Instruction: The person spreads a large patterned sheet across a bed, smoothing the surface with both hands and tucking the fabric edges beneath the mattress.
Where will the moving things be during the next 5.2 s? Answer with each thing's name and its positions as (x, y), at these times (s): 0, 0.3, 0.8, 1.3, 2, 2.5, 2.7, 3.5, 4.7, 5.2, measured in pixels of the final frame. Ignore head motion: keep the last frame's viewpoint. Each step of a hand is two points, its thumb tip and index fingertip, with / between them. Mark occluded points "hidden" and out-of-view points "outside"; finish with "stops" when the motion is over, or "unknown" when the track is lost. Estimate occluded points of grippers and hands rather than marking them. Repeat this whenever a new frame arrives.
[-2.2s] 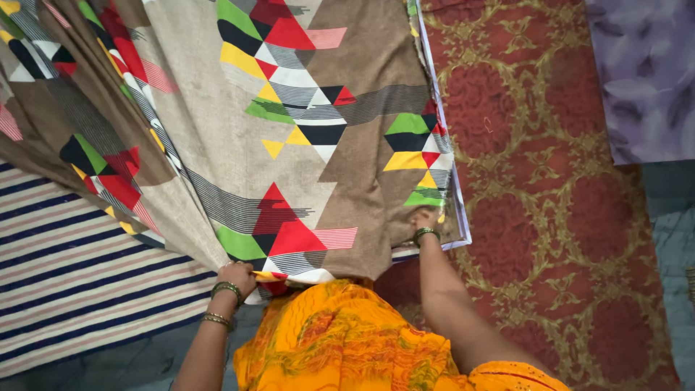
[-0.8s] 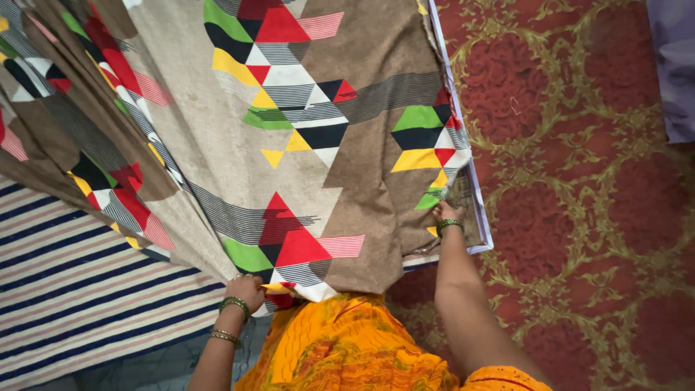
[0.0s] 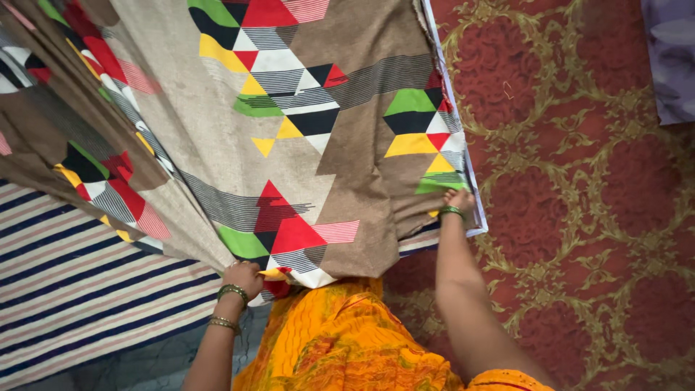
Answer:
brown geometric-patterned sheet: (255, 125) (264, 131) (234, 137) (217, 145) (189, 162) (185, 166) (182, 169) (166, 205) (213, 216) (203, 190)
left hand: (261, 274)/(256, 275) (265, 274)/(264, 271) (271, 272)/(270, 268) (270, 267)/(268, 265) (206, 242)/(208, 248) (207, 209)/(206, 211) (198, 229)/(197, 226) (197, 293)/(196, 288) (230, 260)/(256, 257) (199, 262)/(217, 248)
right hand: (466, 181)/(463, 182) (528, 196)/(523, 197) (418, 198)/(447, 177) (277, 284)/(279, 271) (301, 259)/(293, 260) (301, 267)/(294, 270) (305, 260)/(301, 256) (183, 337)/(174, 318) (236, 337)/(228, 329) (264, 310)/(262, 307)

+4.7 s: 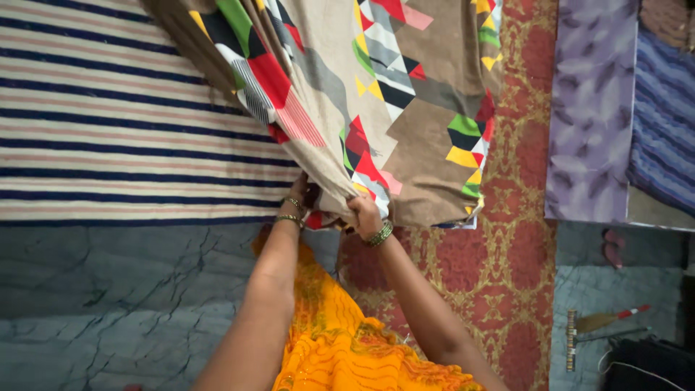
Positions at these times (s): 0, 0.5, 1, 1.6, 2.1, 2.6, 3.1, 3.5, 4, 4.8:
brown geometric-patterned sheet: (353, 103) (340, 84) (316, 107) (306, 132) (290, 138) (284, 139) (304, 140) (325, 146) (326, 146) (342, 142)
left hand: (310, 160)/(323, 171) (282, 149)/(300, 145) (232, 222)/(245, 220) (237, 241)/(252, 243) (151, 225)/(167, 227) (105, 180)/(122, 178) (263, 210)/(262, 214) (281, 183)/(285, 186) (274, 166)/(272, 165) (368, 264)/(376, 265)
right hand: (350, 204)/(340, 196) (340, 208)/(333, 208) (302, 222)/(302, 218) (279, 249)/(281, 244) (308, 223)/(306, 225) (336, 234)/(335, 233) (385, 221)/(389, 220) (402, 225)/(401, 226) (430, 220)/(434, 223) (430, 205)/(429, 203)

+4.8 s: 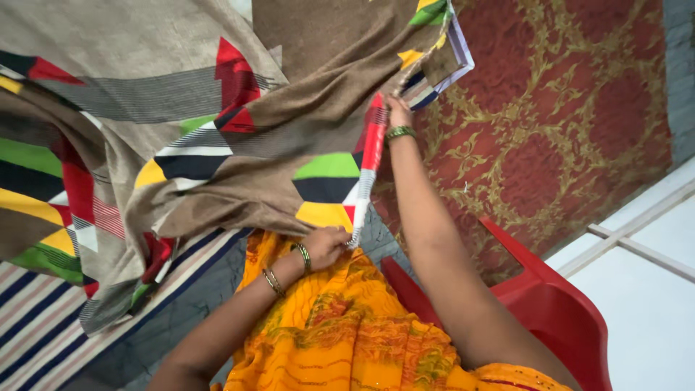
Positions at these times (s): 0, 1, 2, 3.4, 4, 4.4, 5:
brown geometric-patterned sheet: (206, 125) (244, 118) (232, 140) (223, 96) (206, 102) (205, 114) (212, 108)
left hand: (336, 247)/(346, 241) (447, 196)/(450, 173) (444, 179)/(445, 179) (259, 140)/(242, 124) (235, 153)/(234, 150) (215, 222)/(214, 223) (395, 178)/(379, 150)
right hand: (387, 87)/(386, 85) (541, 53)/(525, 47) (501, 82)/(493, 83) (475, 112)/(471, 116) (454, 95)/(454, 100) (435, 110)/(432, 110) (401, 141)/(398, 142)

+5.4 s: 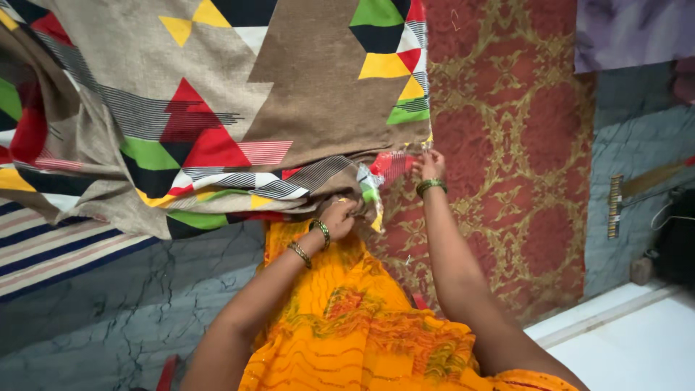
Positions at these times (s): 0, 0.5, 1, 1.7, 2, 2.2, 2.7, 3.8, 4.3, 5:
brown geometric-patterned sheet: (223, 109) (214, 96) (225, 104) (224, 125) (213, 132) (218, 138) (245, 157) (152, 209) (154, 190) (156, 115)
left hand: (351, 218)/(353, 210) (380, 229)/(388, 221) (386, 192)/(390, 186) (278, 191)/(266, 185) (208, 215)/(184, 225) (198, 216)/(179, 230) (218, 254)/(214, 255) (48, 335)/(43, 320) (78, 311)/(86, 300) (74, 281)/(83, 262)
right hand: (420, 147)/(426, 145) (433, 106)/(433, 102) (467, 71)/(484, 60) (466, 146)/(454, 150) (419, 155)/(414, 151) (341, 185)/(334, 188) (226, 267)/(216, 248) (205, 297)/(202, 292) (234, 274)/(229, 269) (216, 231)/(209, 218)

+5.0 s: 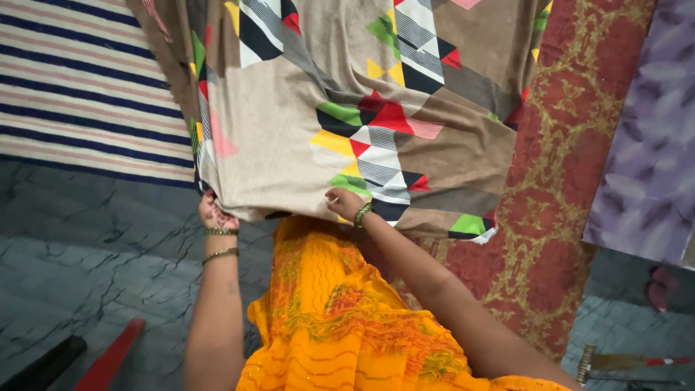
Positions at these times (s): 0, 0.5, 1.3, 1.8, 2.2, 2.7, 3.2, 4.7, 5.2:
brown geometric-patterned sheet: (353, 109) (350, 107) (346, 105) (321, 102) (275, 80) (217, 59) (253, 32) (205, 25) (187, 36)
left hand: (217, 186)/(228, 177) (217, 192)/(222, 188) (263, 209)/(253, 215) (218, 207)/(227, 200) (112, 84)/(130, 87) outside (86, 156)/(97, 151) outside outside
right hand: (328, 207)/(326, 195) (307, 203)/(301, 201) (249, 169)/(247, 166) (204, 181)/(204, 180) (151, 218)/(149, 225) (160, 168)/(160, 167) (47, 116)/(63, 98) (180, 162)/(187, 142) (149, 137)/(150, 133)

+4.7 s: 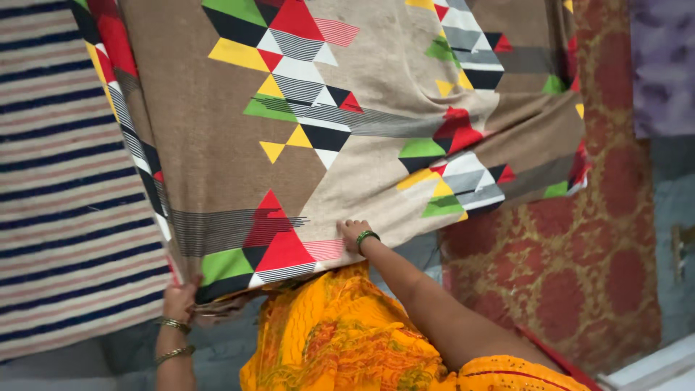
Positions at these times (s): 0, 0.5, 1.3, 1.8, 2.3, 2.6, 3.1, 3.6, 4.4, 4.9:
brown geometric-patterned sheet: (326, 125) (315, 140) (305, 158) (299, 164) (299, 164) (304, 166) (337, 162) (370, 152) (375, 153) (376, 154)
left hand: (204, 268)/(196, 291) (198, 269)/(200, 264) (276, 232)/(280, 225) (301, 225)/(307, 221) (274, 232)/(279, 231) (274, 230)/(277, 228) (277, 234)/(276, 229) (382, 194)/(379, 173) (375, 193)/(375, 192) (386, 181)/(383, 176)
right hand: (348, 242)/(339, 223) (313, 234)/(310, 230) (320, 260)/(321, 258) (318, 263)/(318, 259) (365, 231)/(363, 217) (405, 211)/(404, 192) (412, 217)/(410, 214) (441, 198)/(439, 198) (476, 162)/(474, 155) (480, 180)/(480, 179)

